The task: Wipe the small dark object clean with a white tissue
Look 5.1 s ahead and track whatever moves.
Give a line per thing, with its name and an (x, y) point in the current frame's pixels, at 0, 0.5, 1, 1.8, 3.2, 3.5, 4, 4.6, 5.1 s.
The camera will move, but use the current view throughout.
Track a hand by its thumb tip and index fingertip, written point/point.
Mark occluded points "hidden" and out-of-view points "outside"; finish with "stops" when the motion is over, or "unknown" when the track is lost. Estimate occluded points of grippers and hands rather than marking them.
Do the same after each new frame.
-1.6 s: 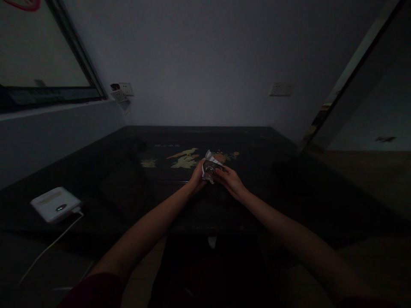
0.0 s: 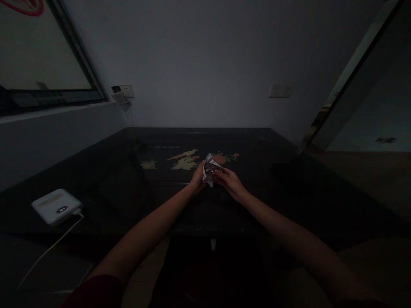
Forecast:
white tissue: (207, 169) (216, 168) (213, 168) (208, 167) (208, 168) (214, 169) (213, 169) (207, 172) (217, 170)
small dark shiny object: (212, 170) (218, 174) (212, 172) (213, 172) (214, 172) (219, 173) (218, 172) (212, 171) (219, 176)
left hand: (206, 160)/(213, 163) (215, 165)/(219, 160) unknown

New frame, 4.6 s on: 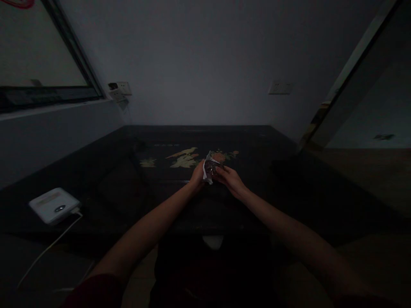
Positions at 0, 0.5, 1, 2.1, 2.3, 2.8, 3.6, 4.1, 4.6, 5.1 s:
white tissue: (207, 169) (216, 167) (211, 167) (215, 165) (215, 166) (217, 168) (206, 173) (215, 166) (205, 168) (206, 172)
small dark shiny object: (211, 169) (219, 173) (215, 170) (217, 173) (217, 173) (215, 171) (211, 169) (219, 173) (212, 170) (210, 170)
left hand: (206, 159)/(211, 161) (215, 162)/(218, 157) (210, 159)/(214, 157) (215, 163)/(218, 158) (214, 162)/(217, 156) (216, 164)/(219, 157) (208, 159)/(215, 162) (215, 163)/(215, 154) (206, 159)/(210, 160) (208, 159)/(214, 163)

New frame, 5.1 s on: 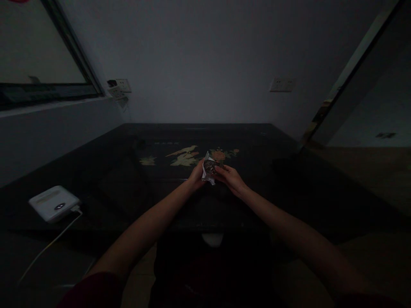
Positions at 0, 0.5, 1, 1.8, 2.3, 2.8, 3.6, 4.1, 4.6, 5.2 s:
white tissue: (206, 170) (218, 165) (209, 163) (215, 165) (212, 164) (207, 171) (215, 164) (207, 172) (209, 164) (210, 163)
small dark shiny object: (211, 168) (219, 174) (214, 167) (219, 170) (217, 168) (211, 167) (218, 170) (210, 167) (214, 168) (215, 168)
left hand: (209, 157)/(214, 161) (215, 163)/(218, 155) (209, 158)/(212, 158) (214, 160)/(215, 155) (210, 158)/(213, 155) (210, 158)/(214, 161) (214, 160)/(216, 156) (209, 157)/(215, 161) stops

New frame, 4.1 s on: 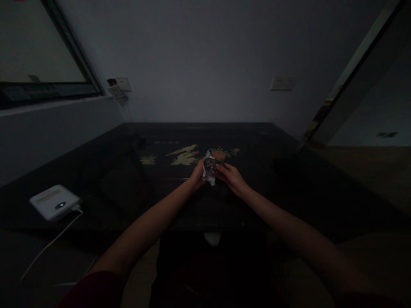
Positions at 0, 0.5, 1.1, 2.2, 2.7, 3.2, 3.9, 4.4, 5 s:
white tissue: (207, 171) (210, 163) (211, 162) (209, 172) (210, 166) (214, 164) (215, 164) (207, 164) (209, 164)
small dark shiny object: (211, 166) (215, 167) (216, 167) (213, 164) (216, 165) (220, 166) (220, 167) (216, 165) (216, 166)
left hand: (210, 156)/(216, 160) (209, 156)/(213, 159) (211, 157)/(215, 156) stops
right hand: (216, 166)/(216, 165) (215, 167)/(216, 166) (213, 169)/(216, 165) (219, 163)/(224, 161) (216, 165)/(216, 166) (216, 167)/(216, 167) (218, 164)/(217, 164) stops

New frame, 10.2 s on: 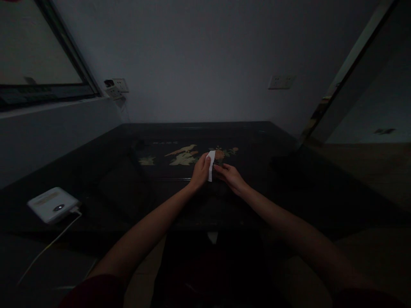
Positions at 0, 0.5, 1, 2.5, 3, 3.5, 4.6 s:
white tissue: (211, 163) (214, 164) (206, 172) (207, 172) (214, 163) (208, 165) (218, 164)

